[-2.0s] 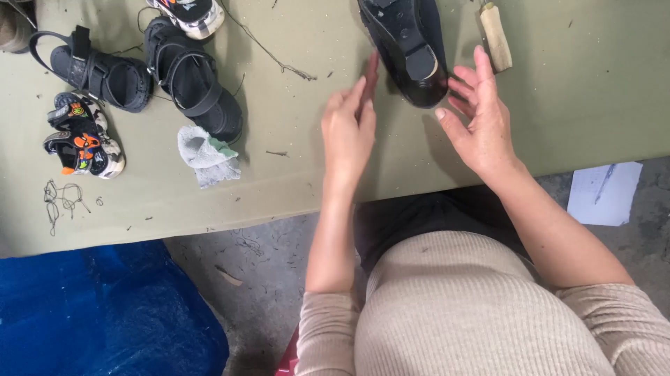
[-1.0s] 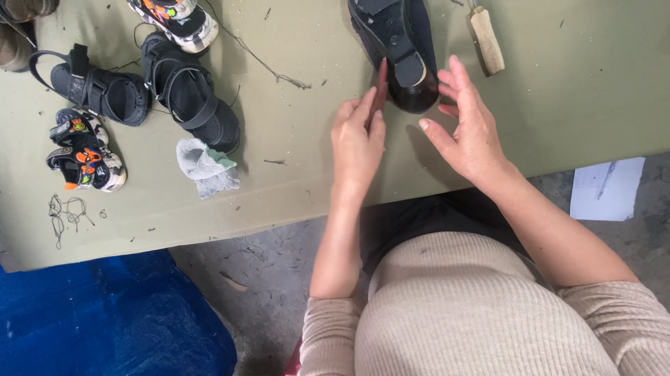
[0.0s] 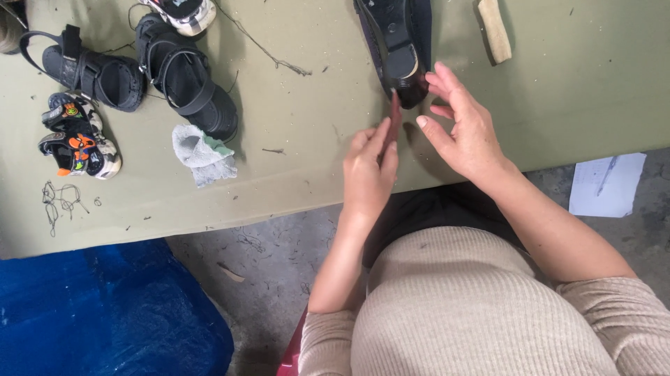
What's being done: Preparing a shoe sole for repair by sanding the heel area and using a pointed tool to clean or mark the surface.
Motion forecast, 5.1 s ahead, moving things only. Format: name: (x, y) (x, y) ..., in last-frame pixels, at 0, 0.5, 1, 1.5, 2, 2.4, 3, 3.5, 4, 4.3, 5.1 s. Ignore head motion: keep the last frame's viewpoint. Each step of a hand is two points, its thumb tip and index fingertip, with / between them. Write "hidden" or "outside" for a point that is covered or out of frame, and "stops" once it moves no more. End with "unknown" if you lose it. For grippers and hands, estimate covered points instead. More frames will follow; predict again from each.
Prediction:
rolled reddish-brown sandpaper: (393, 123) (441, 127) (481, 69) (469, 54) (468, 44) (416, 14) (390, 4) (404, 1) (407, 8) outside outside
black heeled shoe with strap: (396, 31) (396, 31) (396, 31) (394, 11) (393, 7) (392, 4) (390, 5) (391, 5) (389, 6) (387, 8) (396, 14)
left hand: (389, 147)/(388, 121) (427, 141)/(425, 118) (405, 86)/(382, 55) (408, 73)/(399, 53) (413, 79)/(401, 52) (415, 84)/(412, 68) (408, 81)/(409, 68) (408, 85)/(409, 70) (408, 85)/(409, 69) (411, 88)/(403, 69) (355, 27)/outside
right hand: (422, 119)/(441, 67) (434, 132)/(425, 115) (472, 77)/(463, 60) (460, 64)/(453, 51) (463, 54)/(453, 39) (434, 15)/(416, 0) outside outside outside/(402, 6) outside outside

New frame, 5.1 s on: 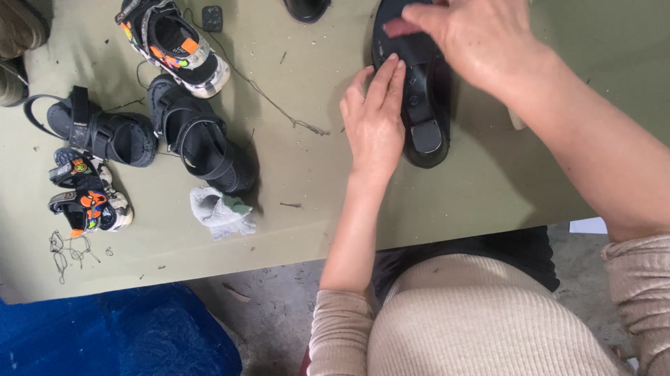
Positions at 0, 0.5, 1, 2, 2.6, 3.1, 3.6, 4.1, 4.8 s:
rolled reddish-brown sandpaper: (406, 26) (395, 31) (419, 25) (471, 13) (465, 9) (441, 3) (398, 6) (414, 4) (428, 10)
left hand: (375, 95)/(396, 64) (371, 98)/(396, 67) (374, 95)/(395, 68) (414, 73)/(406, 36) (414, 61)/(392, 38) (401, 69)/(392, 43) (397, 70)/(391, 46) stops
right hand: (406, 11)/(404, 33) (410, 28)/(392, 34) unknown

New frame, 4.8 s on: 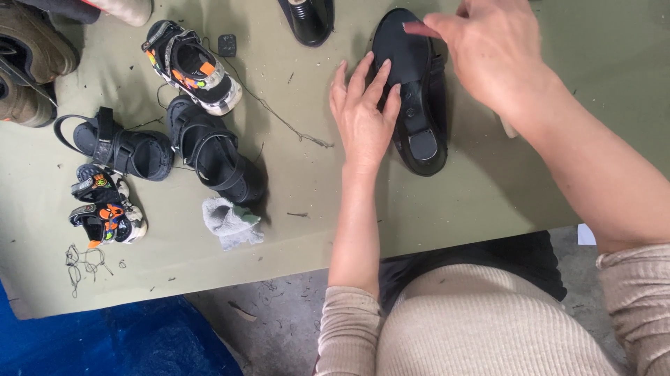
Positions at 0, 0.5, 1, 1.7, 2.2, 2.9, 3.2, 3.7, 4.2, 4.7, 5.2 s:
rolled reddish-brown sandpaper: (423, 30) (386, 42) (385, 19) (395, 36) (391, 82) (421, 92) (424, 19) (419, 58) (399, 30) (425, 85) (447, 77)
left hand: (394, 85)/(388, 65) (392, 84)/(386, 68) (393, 86)/(387, 68) (395, 89)/(370, 72) (394, 89)/(363, 59) (395, 86)/(386, 63) stops
right hand: (444, 30)/(433, 29) (415, 41)/(404, 41) (409, 18)/(399, 24) (429, 39)/(397, 37) (432, 77)/(405, 73) (456, 80)/(422, 81) (460, 28)/(431, 29) (432, 58)/(414, 54) (410, 35)/(397, 27) (460, 80)/(430, 79) (472, 84)/(454, 64)

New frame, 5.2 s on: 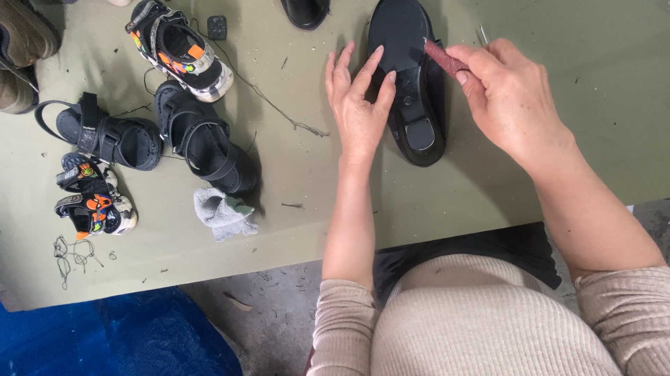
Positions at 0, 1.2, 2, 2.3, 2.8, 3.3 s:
rolled reddish-brown sandpaper: (448, 62) (446, 63) (565, 54) stops
wooden-handled awl: (483, 35) (483, 35) (483, 35) (500, 81) (449, 37) (408, 27)
right hand: (472, 71)/(453, 50) (464, 73)/(448, 49) (517, 69)/(535, 44) (502, 102)/(505, 65) (440, 59)/(451, 39) (413, 14)/(415, 30)

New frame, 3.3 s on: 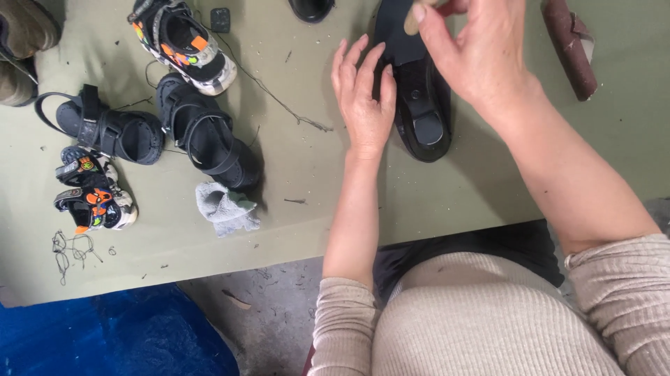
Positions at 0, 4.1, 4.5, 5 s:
wooden-handled awl: (419, 13) (396, 22) (388, 39) (396, 46)
left hand: (382, 65)/(380, 47) (407, 72)/(379, 45) (409, 76)/(368, 41) (411, 77)/(365, 41)
right hand: (423, 1)/(424, 18) outside/(426, 26) (383, 37)/(383, 36) (391, 46)/(388, 40)

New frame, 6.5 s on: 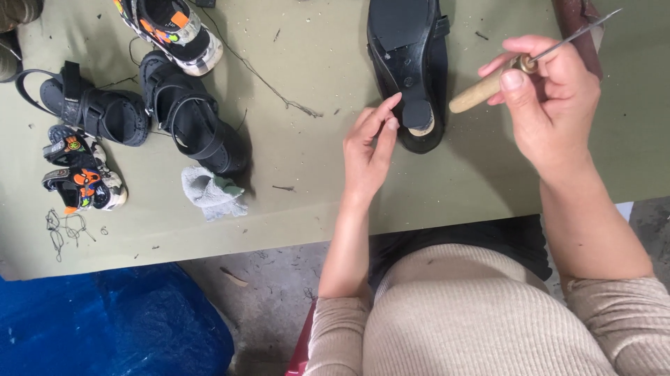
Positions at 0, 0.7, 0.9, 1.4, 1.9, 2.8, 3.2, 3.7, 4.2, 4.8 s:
wooden-handled awl: (508, 76) (484, 88) (480, 87) (502, 92) (510, 107) (481, 90) (486, 80) (456, 98) (458, 101) (454, 109)
black heeled shoe with strap: (408, 63) (406, 63) (403, 64) (401, 63) (404, 66) (404, 59) (405, 55) stops
left hand: (391, 121)/(398, 99) (392, 128)/(396, 105) (400, 135)/(395, 108) (409, 142)/(400, 115) (415, 143)/(397, 108) (425, 138)/(405, 98) stops
right hand: (508, 70)/(507, 46) (482, 86)/(481, 64) (480, 83)/(479, 63) (507, 85)/(507, 63) (520, 100)/(518, 77) (493, 92)/(490, 60) (498, 83)/(500, 50) (460, 102)/(466, 80) (463, 108)/(466, 85) (455, 114)/(459, 96)

